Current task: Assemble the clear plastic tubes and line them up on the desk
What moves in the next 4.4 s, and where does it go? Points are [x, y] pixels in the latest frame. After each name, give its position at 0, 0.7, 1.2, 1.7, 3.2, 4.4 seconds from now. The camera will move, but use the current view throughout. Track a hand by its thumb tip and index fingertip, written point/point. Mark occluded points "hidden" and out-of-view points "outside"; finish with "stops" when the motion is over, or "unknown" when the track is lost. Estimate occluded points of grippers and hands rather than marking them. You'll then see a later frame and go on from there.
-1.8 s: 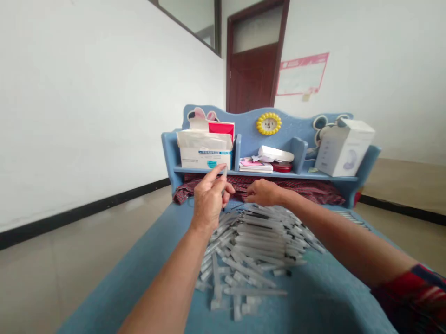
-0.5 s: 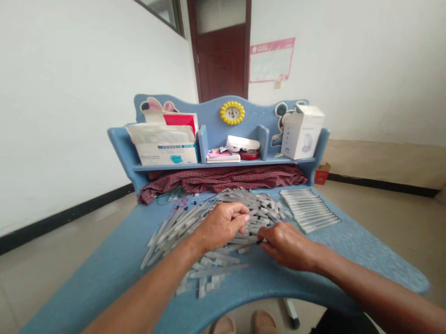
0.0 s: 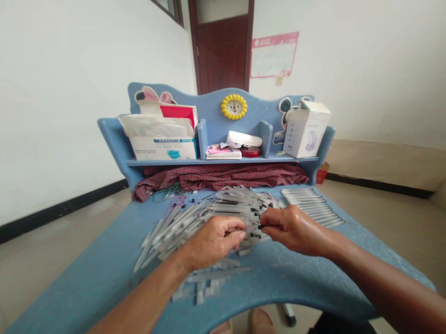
clear plastic pen tube: [247, 232] [246, 235] [246, 239] [247, 242] [248, 240] [247, 236]
small black end plug: [260, 226] [258, 232] [257, 237] [258, 238] hidden hidden
left hand: [245, 235]/[246, 247] [243, 240]/[247, 251] [244, 245]/[247, 255] [246, 246]/[250, 254] [248, 244]/[251, 250] [249, 243]/[252, 244]
right hand: [266, 229]/[267, 235] [265, 232]/[269, 240] [264, 238]/[266, 244] [262, 240]/[261, 244] [257, 243]/[259, 241] [253, 231]/[268, 247]

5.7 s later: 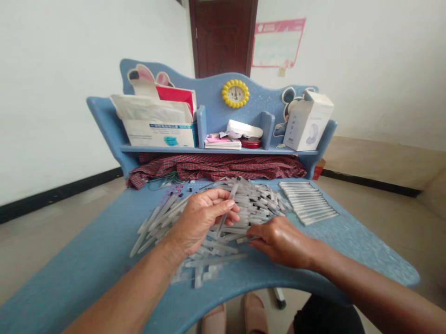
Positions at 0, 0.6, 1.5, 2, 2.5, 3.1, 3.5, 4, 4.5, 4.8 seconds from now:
clear plastic pen tube: [226, 208] [223, 205] [223, 203] [223, 205] [229, 209] [231, 209] [233, 213] [274, 203] [291, 206] [297, 206]
short clear pen cap: hidden hidden [252, 235] [247, 234] [248, 234] [249, 235] [245, 241] hidden hidden hidden
left hand: [236, 204]/[234, 204] [229, 200]/[228, 197] [226, 199]/[224, 198] [224, 198]/[222, 198] [231, 202]/[225, 201] [236, 204]/[232, 203] [234, 202]/[234, 200] [245, 202]/[243, 201] [239, 205]/[239, 205] [234, 202]/[233, 203]
right hand: [254, 242]/[254, 245] [249, 244]/[245, 246] [259, 238]/[262, 238] [254, 247]/[250, 244] [251, 239]/[245, 231] [249, 238]/[245, 235] [254, 246]/[245, 229] [278, 212]/[274, 213] unknown

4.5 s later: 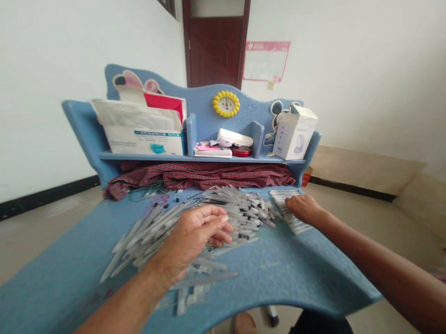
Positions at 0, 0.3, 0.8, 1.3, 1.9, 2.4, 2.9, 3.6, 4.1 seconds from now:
left hand: [229, 218]/[229, 218] [224, 214]/[223, 215] [219, 213]/[218, 213] [214, 212]/[215, 209] [217, 222]/[224, 222] [215, 221]/[222, 220] [204, 214]/[210, 211] [202, 213]/[208, 210] [209, 219]/[215, 218]

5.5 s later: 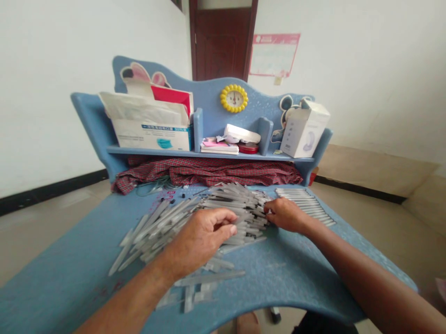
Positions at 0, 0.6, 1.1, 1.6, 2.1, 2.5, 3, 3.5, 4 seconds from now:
clear plastic pen tube: hidden hidden [243, 231] [243, 233] [246, 244] [246, 244] [246, 240] stops
left hand: [235, 228]/[239, 228] [236, 235]/[244, 238] [235, 238]/[243, 243] [236, 243]/[243, 246] [238, 255]/[248, 261] [239, 255]/[244, 262] [237, 249]/[244, 255] [239, 247]/[244, 253] [239, 246]/[246, 249]
right hand: [270, 215]/[267, 216] [266, 226]/[262, 224] [263, 227]/[261, 232] [259, 233]/[259, 238] [261, 252]/[262, 244] [257, 241]/[254, 239] [258, 236]/[269, 252] [255, 235]/[263, 247] [254, 239]/[264, 248]

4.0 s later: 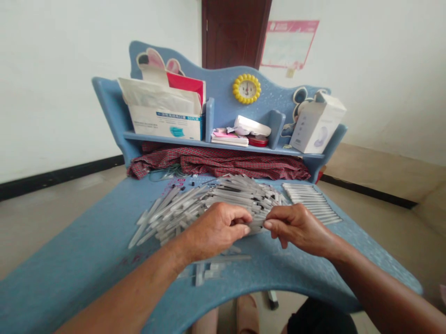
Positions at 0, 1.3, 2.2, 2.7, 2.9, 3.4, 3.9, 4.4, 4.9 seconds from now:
clear plastic pen tube: [251, 225] [232, 194] [224, 197] [231, 200] [234, 202] [245, 215] [245, 214] [247, 217] [248, 217]
short clear pen cap: hidden [201, 279] [252, 240] [257, 235] [257, 234] [265, 244] [264, 246] [265, 246] [258, 252]
left hand: [246, 231]/[253, 234] [237, 204]/[230, 207] [232, 192]/[229, 193] [234, 195]/[234, 195] [237, 198]/[237, 197] [250, 208]/[246, 213] [256, 215]/[253, 222] [260, 217]/[254, 223] [256, 201]/[246, 220]
right hand: [262, 225]/[270, 235] [222, 295]/[216, 296] [258, 248]/[257, 247] [261, 247]/[264, 241] [260, 246]/[263, 240] [263, 248]/[262, 242] [263, 252]/[263, 253] [266, 250]/[266, 255] [261, 276]/[253, 250]

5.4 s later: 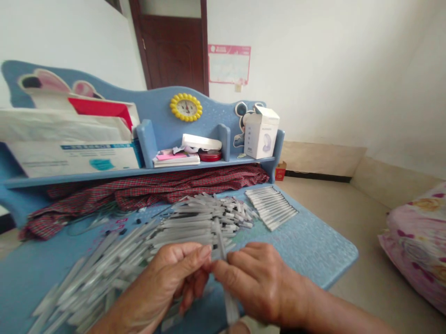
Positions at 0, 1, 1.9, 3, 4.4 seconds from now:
clear plastic pen tube: [224, 264] [263, 214] hidden hidden hidden
clear plastic pen tube: [183, 314] [183, 314] [183, 314] [198, 296] hidden
left hand: [215, 244]/[205, 280] [207, 252]/[198, 276] [193, 242]/[186, 261] [202, 266]/[201, 270] [193, 248]/[193, 258]
right hand: [226, 282]/[219, 282] [271, 205]/[268, 207] [253, 226]/[256, 228] [216, 285]/[225, 287] [233, 234]/[233, 231]

